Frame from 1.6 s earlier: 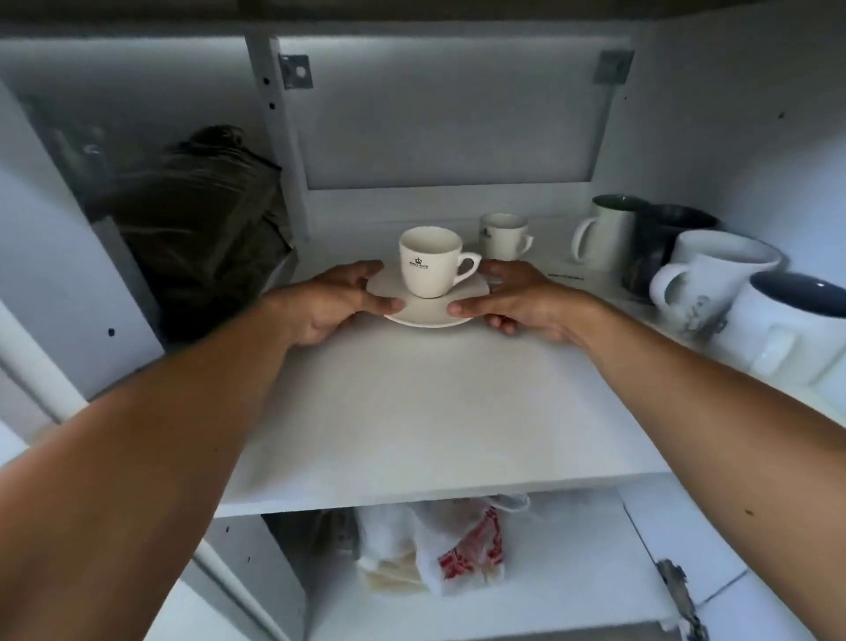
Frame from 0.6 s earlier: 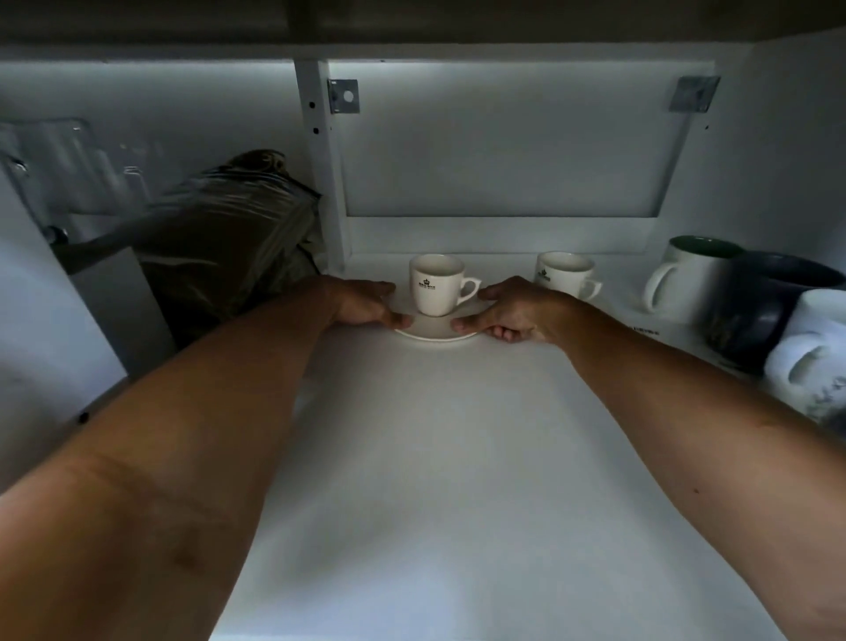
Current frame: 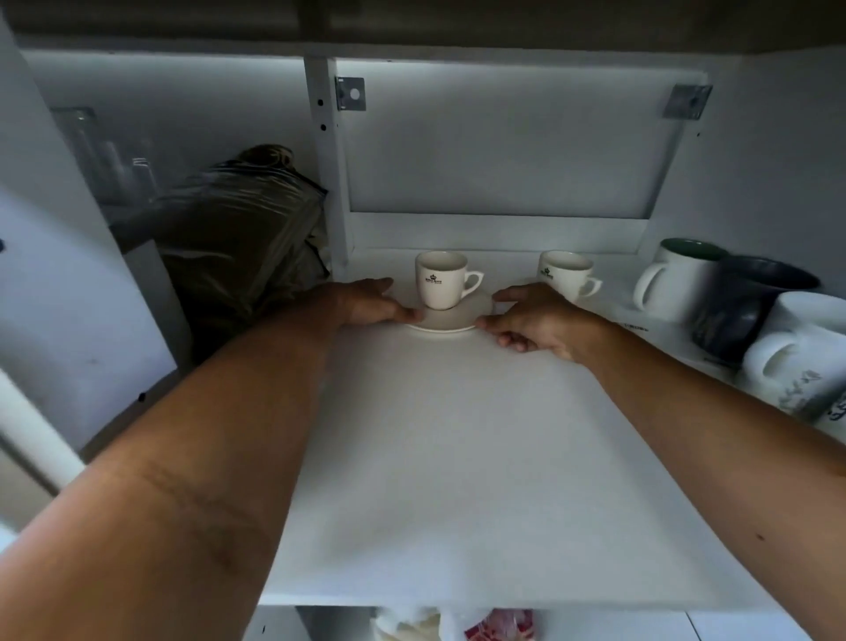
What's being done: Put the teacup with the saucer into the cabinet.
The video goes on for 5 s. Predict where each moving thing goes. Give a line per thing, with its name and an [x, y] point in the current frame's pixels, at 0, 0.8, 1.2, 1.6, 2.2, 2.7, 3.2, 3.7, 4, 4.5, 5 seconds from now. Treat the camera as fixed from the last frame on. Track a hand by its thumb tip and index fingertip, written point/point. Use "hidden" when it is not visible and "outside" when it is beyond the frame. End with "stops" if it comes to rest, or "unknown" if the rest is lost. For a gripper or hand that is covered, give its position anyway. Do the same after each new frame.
left hand: [433, 314]/[389, 279] outside/[388, 421] unknown
right hand: [475, 325]/[495, 297] outside/[631, 515] unknown

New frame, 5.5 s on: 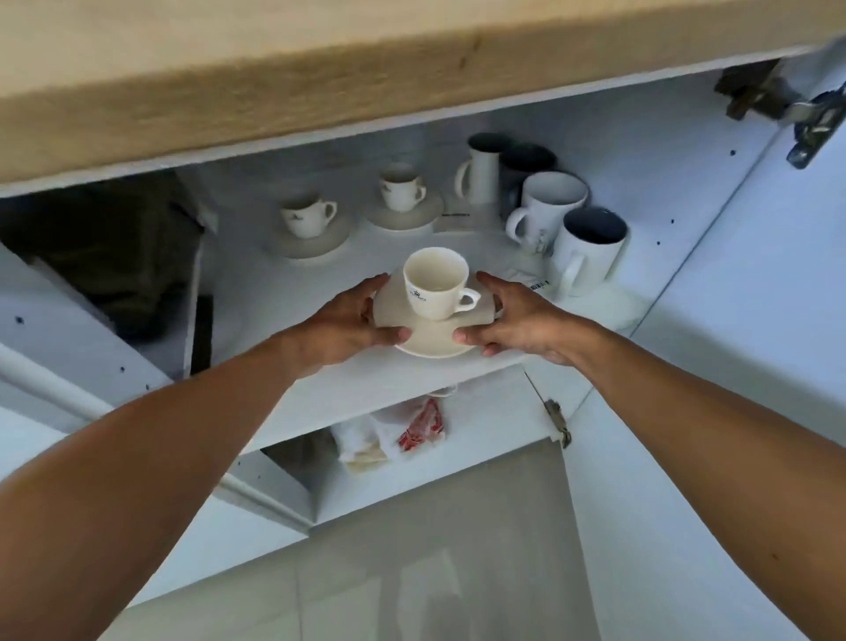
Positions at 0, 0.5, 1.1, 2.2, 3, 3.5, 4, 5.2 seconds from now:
cream teacup with saucer: [435, 297] [439, 261] [445, 256] stops
left hand: [409, 337]/[402, 282] [426, 294]/[421, 255] [425, 281]/[415, 244] outside/[330, 395] unknown
right hand: [458, 339]/[470, 276] [448, 300]/[462, 257] [453, 285]/[475, 256] outside/[614, 387] unknown

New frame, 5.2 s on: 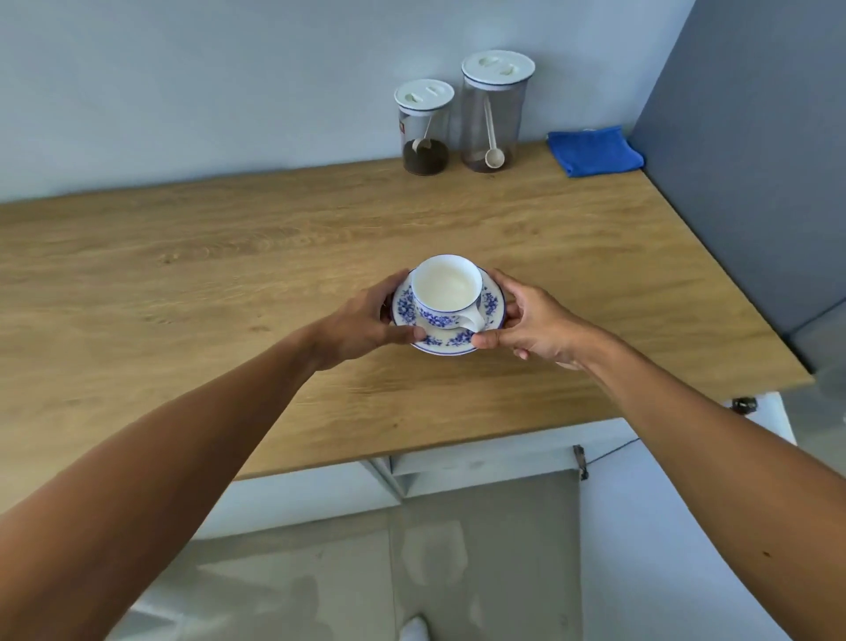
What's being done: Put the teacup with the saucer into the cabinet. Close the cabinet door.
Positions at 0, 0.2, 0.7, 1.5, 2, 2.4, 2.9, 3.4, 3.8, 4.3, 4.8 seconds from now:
blue floral teacup with saucer: [448, 301] [483, 350] [575, 568] [495, 463] [461, 393] [457, 382] [456, 378] [460, 386] stops
left hand: [424, 339]/[431, 284] [454, 391]/[459, 322] [540, 626]/[537, 510] [481, 489]/[471, 430] [449, 412]/[446, 381] [447, 396]/[444, 370] [452, 395]/[437, 362] [461, 439]/[434, 401] [488, 522]/[464, 459] outside/[537, 596] outside
right hand: [471, 347]/[466, 272] [505, 400]/[512, 318] [612, 639]/[605, 493] [517, 495]/[512, 440] [477, 414]/[472, 384] [471, 397]/[472, 382] [473, 392]/[481, 369] [499, 459]/[510, 413] [540, 554]/[562, 486] outside outside

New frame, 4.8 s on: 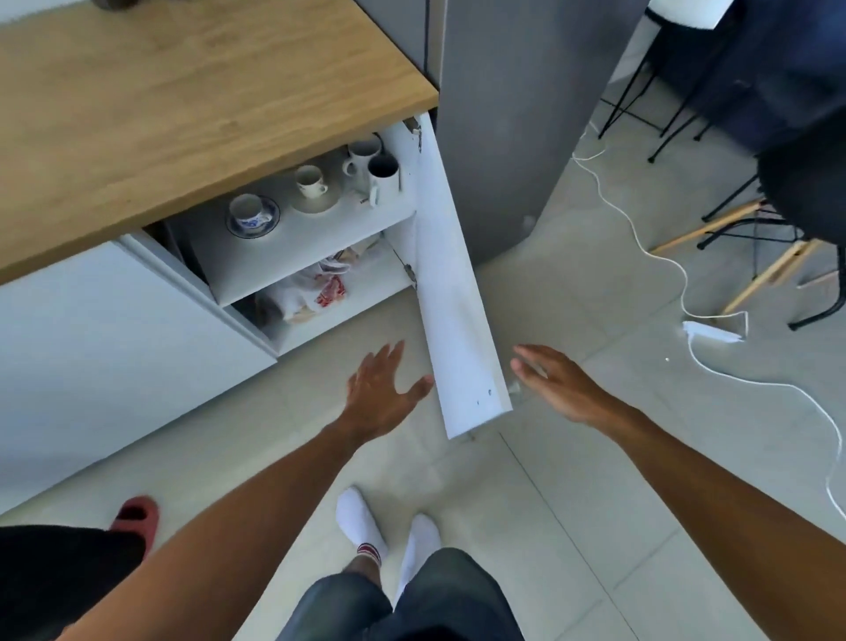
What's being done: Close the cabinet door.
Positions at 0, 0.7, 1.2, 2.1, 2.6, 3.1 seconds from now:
white cabinet door: [456, 297] [436, 285] [363, 270] [294, 208] [278, 199] [254, 179]
left hand: [432, 376]/[400, 340] [488, 431]/[454, 388] [307, 411]/[286, 374] [156, 287]/[126, 265] [150, 267]/[124, 250] [152, 254]/[141, 236]
right hand: [513, 362]/[512, 348] [479, 400]/[469, 390] [313, 388]/[313, 383] [150, 263]/[157, 275] [139, 246]/[146, 255] [159, 232]/[171, 229]

